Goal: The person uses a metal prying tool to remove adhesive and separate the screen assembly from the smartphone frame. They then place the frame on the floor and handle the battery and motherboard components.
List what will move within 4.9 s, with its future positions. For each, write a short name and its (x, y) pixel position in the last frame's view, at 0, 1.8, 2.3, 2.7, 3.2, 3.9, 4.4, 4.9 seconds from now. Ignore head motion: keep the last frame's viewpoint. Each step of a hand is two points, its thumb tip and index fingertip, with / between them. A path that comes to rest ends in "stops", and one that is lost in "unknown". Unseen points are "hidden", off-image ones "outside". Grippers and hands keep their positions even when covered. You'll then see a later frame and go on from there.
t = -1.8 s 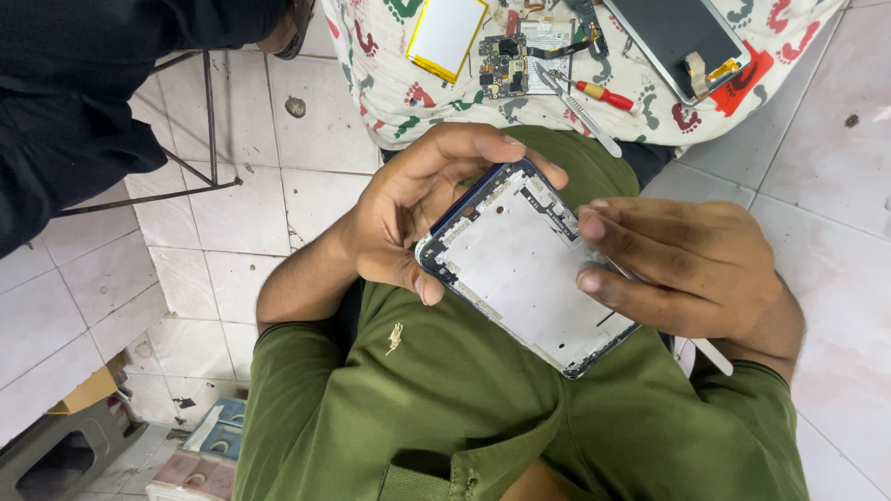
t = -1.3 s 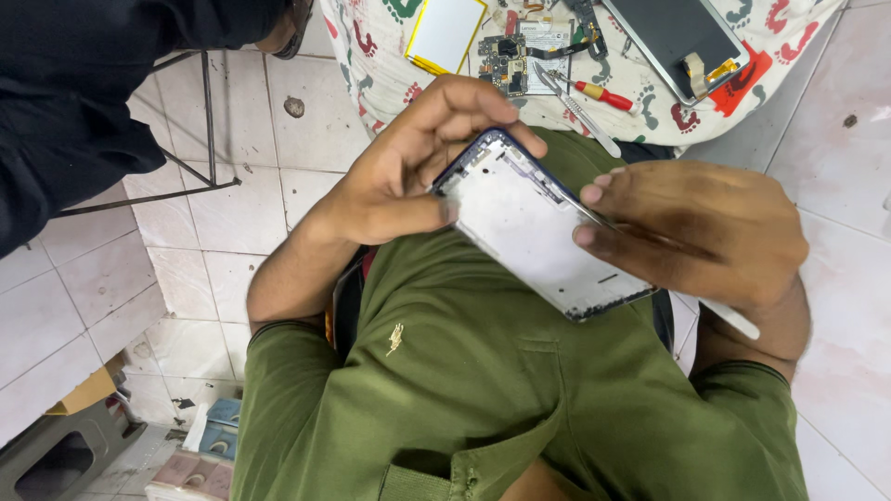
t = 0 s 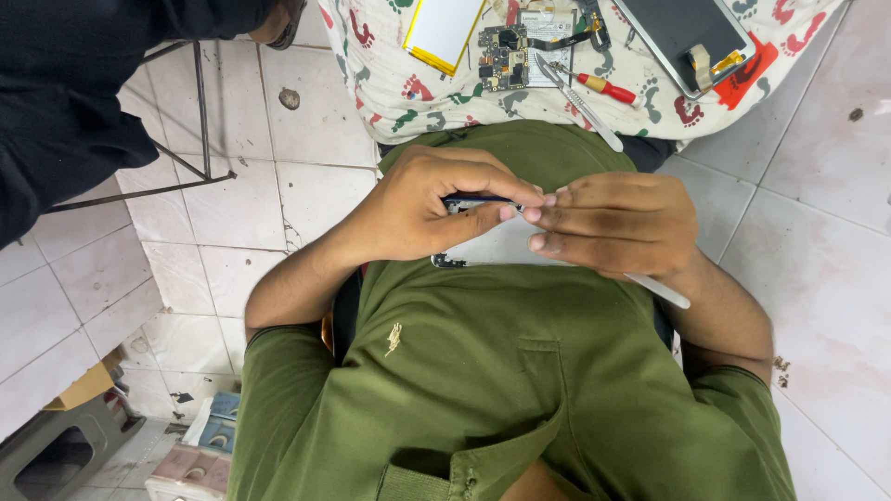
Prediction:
blue smartphone frame: (512, 237) (526, 228) (516, 226) (515, 225) (514, 224) (497, 171) (473, 181) (476, 186)
thin metal tweezers: (620, 271) (622, 262) (647, 262) (610, 254) (595, 261) (588, 273) (609, 162) hidden
flat-handled metal scalpel: (579, 104) (579, 104) (579, 104) (579, 104) (579, 104) (579, 104) (579, 104) (592, 140)
left hand: (509, 212)/(534, 197) outside (496, 192)/(515, 160) (495, 201)/(513, 153) (483, 210)/(509, 147) (459, 69)/(488, 74) (423, 85)/(444, 104) (406, 69)/(504, 88)
right hand: (544, 242)/(539, 239) (563, 242)/(552, 234) (569, 215)/(572, 208) (539, 224)/(543, 221) (531, 247)/(533, 224) (540, 269)/(529, 234) (594, 148)/(570, 125) (591, 109)/(590, 69)

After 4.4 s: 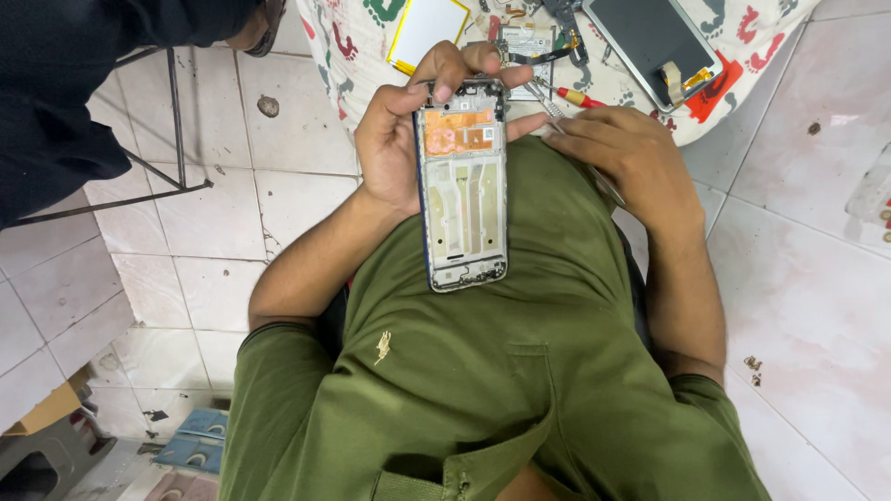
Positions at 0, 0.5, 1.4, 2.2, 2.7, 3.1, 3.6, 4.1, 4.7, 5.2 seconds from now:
blue smartphone frame: (464, 185) (468, 190) (483, 203) (477, 197) (491, 208) (502, 217) (495, 219) (495, 217) (507, 222) (508, 225)
flat-handled metal scalpel: (550, 110) (565, 144) (623, 267) (604, 221) (630, 221) (693, 178) (681, 197) (698, 176) (706, 127) (708, 161)
left hand: (414, 91)/(434, 110) (399, 75)/(495, 95) (424, 100)/(570, 108) (439, 68)/(567, 102) (468, 92)/(571, 111) (492, 122)/(584, 136) (489, 122)/(582, 135) (491, 117)/(584, 132) (519, 133)/(600, 141) (517, 133)/(603, 142)
right hand: (577, 153)/(554, 131) (573, 116)/(572, 77) (543, 242)/(553, 210) (549, 194)/(539, 187) (548, 183)/(552, 175) (587, 179)/(599, 160) (573, 187)/(580, 171) (592, 180)/(594, 147) (642, 154)/(623, 136) (616, 191)/(603, 158)

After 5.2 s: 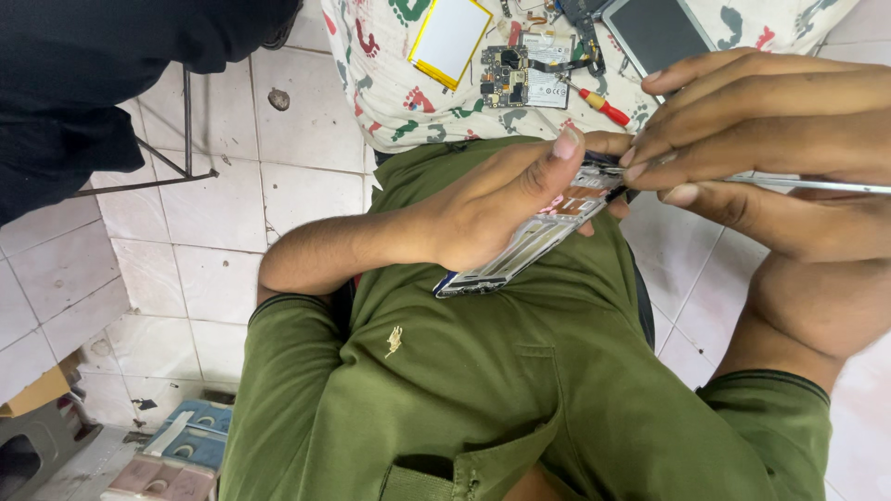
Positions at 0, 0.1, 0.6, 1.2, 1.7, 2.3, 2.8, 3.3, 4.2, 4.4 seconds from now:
blue smartphone frame: (537, 230) (537, 233) (537, 229) (518, 207) (546, 180) (547, 190) (546, 198) (541, 210) (509, 231) (511, 230)
flat-handled metal scalpel: (759, 180) (760, 172) (754, 165) (786, 211) (692, 240) (700, 220) (669, 243) (673, 258) (615, 298) (609, 297)
left hand: (562, 140)/(634, 155) (567, 148)/(638, 160) (561, 143)/(632, 167) (526, 112)/(598, 112) (564, 149)/(565, 85) (561, 164)/(580, 96) (566, 175)/(578, 112) (561, 184)/(584, 128) (512, 88)/(506, 166) (518, 90)/(511, 170)
right hand: (656, 203)/(646, 171) (669, 198)/(652, 173) (666, 204)/(647, 172) (702, 229)/(685, 179) (644, 211)/(657, 170) (667, 190)/(655, 162) (644, 212)/(637, 188) (646, 240)/(638, 221) (543, 273)/(548, 253) (543, 266)/(546, 242)

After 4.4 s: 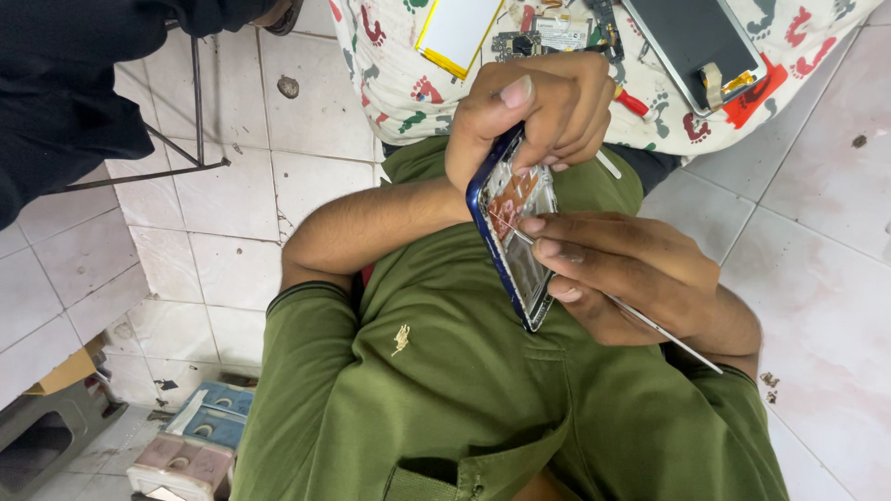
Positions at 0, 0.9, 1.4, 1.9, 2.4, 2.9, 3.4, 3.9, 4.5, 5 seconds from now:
blue smartphone frame: (514, 230) (521, 241) (528, 231) (524, 245) (570, 190) (577, 188) (576, 184) (571, 183) (560, 181) (552, 187)
flat-handled metal scalpel: (618, 302) (651, 228) (670, 235) (664, 204) (729, 202) (725, 201) (691, 219) (683, 214) (659, 203) (638, 195)
left hand: (523, 78)/(515, 164) (543, 108)/(519, 177) (503, 133)/(555, 174) (464, 152)/(516, 186) (641, 37)/(562, 88) (667, 38)/(563, 89) (665, 55)/(564, 94) (671, 47)/(552, 97) (651, 32)/(549, 90) (640, 49)/(561, 95)
right hand: (548, 266)/(552, 242) (597, 241)/(567, 213) (610, 273)/(591, 223) (623, 221)/(597, 188) (717, 213)/(687, 156) (729, 197)/(694, 139) (666, 209)/(656, 169) (655, 207)/(651, 166) (632, 203)/(641, 158) (598, 160)/(623, 146)

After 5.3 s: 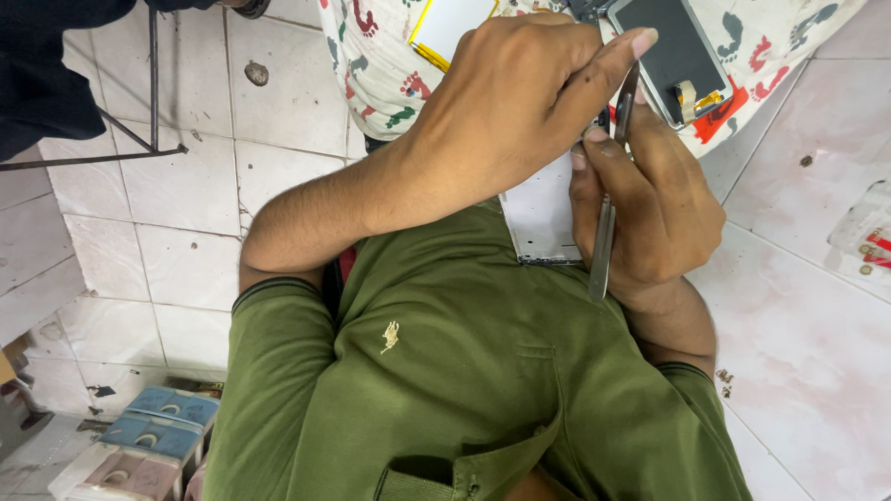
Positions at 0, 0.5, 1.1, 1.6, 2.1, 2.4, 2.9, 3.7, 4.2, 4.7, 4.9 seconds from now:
blue smartphone frame: (547, 181) (558, 174) (557, 166) (554, 176) (555, 177) (554, 179) (550, 175) (557, 176) (561, 175) (555, 176) (551, 175)
flat-handled metal scalpel: (613, 181) (628, 172) (637, 190) (625, 204) (621, 206) (615, 206) (612, 204) (613, 205) (608, 208) stops
left hand: (637, 50)/(566, 95) (594, 118)/(586, 96) (576, 123)/(602, 86) (558, 131)/(582, 113) (551, 138)/(575, 111) (573, 145)/(569, 118) (571, 143)/(560, 120) (572, 134)/(575, 111) (562, 130)/(575, 109) (584, 154)/(578, 105) (581, 156)/(584, 115)
right hand: (581, 144)/(599, 139) (591, 139)/(618, 133) (602, 161)/(630, 161) (589, 174)/(624, 177) (581, 177)/(615, 177) (577, 177)/(612, 178) (572, 176)/(603, 177) stops

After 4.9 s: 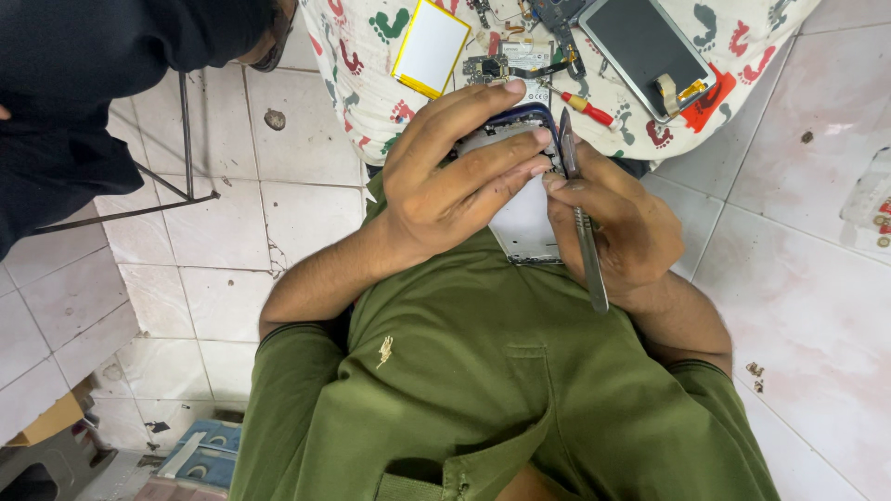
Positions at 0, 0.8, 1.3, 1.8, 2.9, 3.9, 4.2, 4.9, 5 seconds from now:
blue smartphone frame: (519, 188) (524, 190) (518, 184) (527, 189) (528, 187) (536, 183) (548, 177) (554, 157) (555, 158)
flat-handled metal scalpel: (579, 212) (579, 216) (582, 214) (587, 213) (585, 216) (610, 224) (615, 222) (633, 185) (630, 188)
left hand: (543, 168)/(533, 132) (539, 167)/(531, 158) (551, 215)/(541, 138) (541, 169)/(541, 149) (549, 172)/(544, 160) (553, 183)/(561, 157) (571, 179)/(573, 156) (571, 122)/(567, 107) (573, 124)/(568, 109)
right hand: (552, 185)/(566, 185) (548, 192)/(563, 192) (554, 186)/(570, 186) (557, 187)/(574, 189) (554, 186)/(576, 190) (576, 199)/(603, 193) (584, 194)/(610, 196) (608, 160)/(625, 147) (600, 163)/(618, 149)

